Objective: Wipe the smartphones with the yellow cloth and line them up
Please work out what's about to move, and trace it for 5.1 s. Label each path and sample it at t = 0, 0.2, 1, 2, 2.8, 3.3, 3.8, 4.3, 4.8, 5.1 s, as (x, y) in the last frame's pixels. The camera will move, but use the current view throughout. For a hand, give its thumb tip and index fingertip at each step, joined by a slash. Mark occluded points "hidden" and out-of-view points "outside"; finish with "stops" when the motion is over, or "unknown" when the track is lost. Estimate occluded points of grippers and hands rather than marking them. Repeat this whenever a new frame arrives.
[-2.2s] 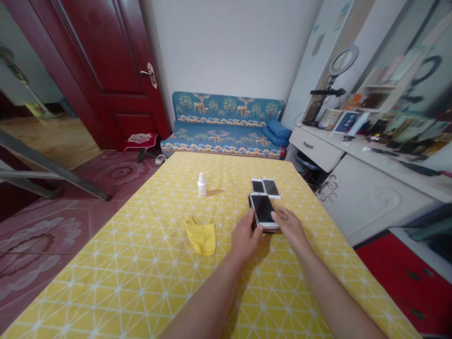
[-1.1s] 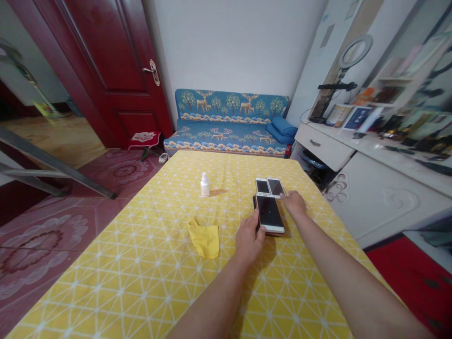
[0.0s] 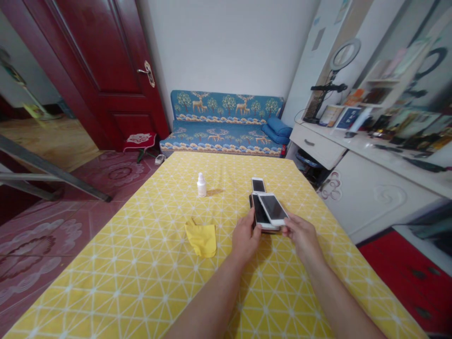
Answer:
small white smartphone: (258, 186) (258, 186) (258, 186) (257, 183) (285, 205) (286, 216) (269, 205) (267, 206) stops
medium white smartphone: (273, 209) (270, 208) (264, 208) (259, 205) stops
left hand: (261, 224)/(256, 207) (261, 224)/(256, 207) (259, 223)/(257, 209) (261, 224)/(257, 208) (269, 226)/(257, 204) (265, 225)/(257, 206) (260, 221)/(257, 206) (263, 223)/(257, 206) (266, 217)/(259, 208) (266, 220)/(257, 205)
right hand: (283, 218)/(283, 214) (277, 217)/(279, 210) (271, 220)/(276, 210) (253, 188)/(261, 185) (291, 203)/(288, 210) (291, 214)/(290, 215) (275, 203)/(273, 204) (272, 204)/(273, 205) unknown

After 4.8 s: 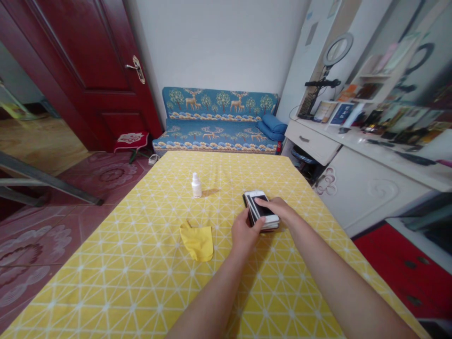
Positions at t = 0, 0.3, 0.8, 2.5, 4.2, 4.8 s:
small white smartphone: (263, 207) (264, 209) (266, 217) (251, 222) hidden (140, 208)
stack of large smartphones: (261, 217) (260, 216) (255, 205) (242, 199) hidden (133, 227)
left hand: (263, 216)/(255, 207) (263, 219)/(253, 204) (266, 224)/(250, 201) (258, 226)/(238, 204) unknown

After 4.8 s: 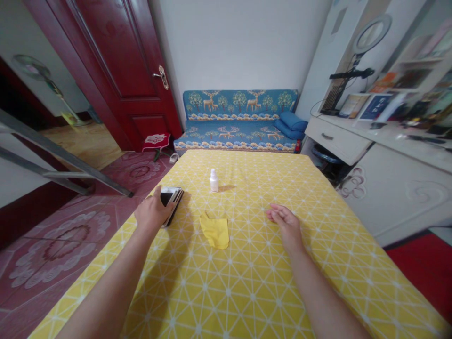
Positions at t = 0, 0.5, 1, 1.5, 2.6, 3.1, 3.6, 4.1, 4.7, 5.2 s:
yellow cloth: (215, 231) (215, 231) (215, 231) (212, 229) (263, 215) (260, 215) (232, 215) (246, 206) (250, 202) (236, 213)
small white smartphone: (167, 198) (164, 199) (161, 198) (174, 206) (239, 209) (240, 212) (235, 206) (241, 213) (246, 231) (241, 216)
left hand: (175, 200)/(159, 187) (170, 198)/(154, 183) (168, 202)/(154, 188) (179, 197)/(178, 193) (232, 208)/(240, 199) (234, 210)/(241, 200) (234, 211)/(238, 202) (237, 211)/(243, 202) (244, 221)/(254, 216) (240, 216)/(243, 213)
right hand: (272, 210)/(272, 206) (264, 214)/(264, 209) (265, 214)/(264, 210) (217, 228)/(219, 214) (263, 208)/(263, 209) (261, 210)/(260, 215) (239, 232)/(228, 224) (246, 220)/(241, 206) (255, 218)/(249, 206) (243, 232)/(233, 216)

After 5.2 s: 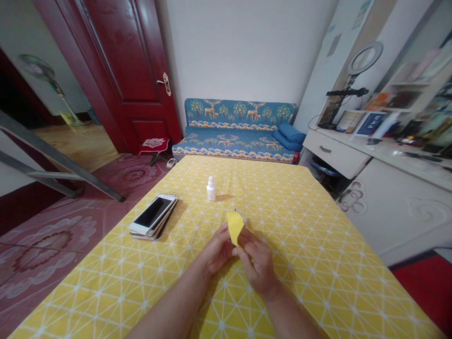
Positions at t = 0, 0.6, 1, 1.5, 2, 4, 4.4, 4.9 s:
yellow cloth: (234, 227) (231, 239) (254, 229) (222, 227) (249, 229) (219, 238) (229, 235) (229, 250)
small white smartphone: (239, 231) (232, 222) (231, 221) (227, 212) (244, 250) (223, 222) (222, 221) (215, 222)
left hand: (238, 230)/(241, 227) (227, 223)/(234, 214) (227, 223)/(231, 217) (227, 223)/(229, 220) (245, 237)/(251, 238) (221, 221)/(230, 216) (217, 218)/(231, 213) (203, 214)/(214, 201)
right hand: (241, 249)/(232, 232) (251, 242)/(238, 237) (265, 228)/(259, 229) (235, 246)/(228, 225) (266, 231)/(255, 222) (235, 252)/(218, 248) (247, 243)/(233, 238) (235, 245)/(230, 224)

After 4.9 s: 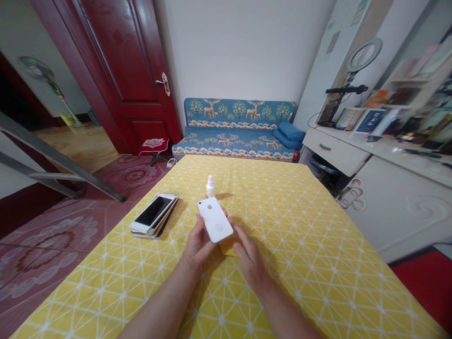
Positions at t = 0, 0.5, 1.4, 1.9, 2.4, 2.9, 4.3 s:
yellow cloth: (228, 246) (231, 246) (231, 246) (231, 246) (231, 246) (222, 236) (263, 223)
small white smartphone: (215, 219) (226, 225) (272, 203) stops
medium white smartphone: (154, 212) (154, 212) (154, 212) (154, 212) (154, 212) (154, 212) (226, 229)
left hand: (203, 211)/(213, 199) (228, 219)/(222, 205) (235, 224)/(235, 220) (235, 224)/(235, 220) (234, 223)/(234, 219) (195, 209)/(198, 200) (227, 223)/(236, 221)
right hand: (235, 242)/(229, 221) (236, 237)/(233, 231) (278, 208)/(279, 206) (269, 209)/(277, 210) (259, 213)/(271, 206) (225, 251)/(226, 239) (263, 221)/(264, 221)

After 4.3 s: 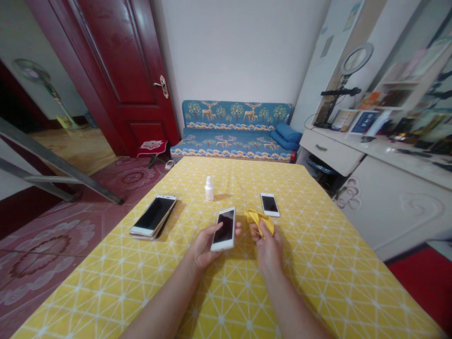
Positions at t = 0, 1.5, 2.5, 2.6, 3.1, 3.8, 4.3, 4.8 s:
yellow cloth: (260, 222) (240, 218) (211, 233) (215, 230) (242, 223) (250, 218) (224, 224) (216, 235)
medium white smartphone: (225, 229) (233, 246) (224, 219) (225, 218) (236, 249) (234, 239) (225, 224) (226, 217)
left hand: (225, 223)/(235, 222) (229, 233)/(242, 227) (217, 223)/(225, 220) (218, 223)/(226, 220) (233, 238)/(242, 229) (229, 233)/(232, 217) (226, 228)/(226, 214) (223, 222)/(225, 223)
right hand: (261, 221)/(262, 221) (241, 232)/(238, 212) (230, 256)/(217, 243) (233, 251)/(220, 238) (248, 229)/(240, 216) (254, 227)/(252, 211) (236, 242)/(229, 223) (234, 245)/(224, 234)

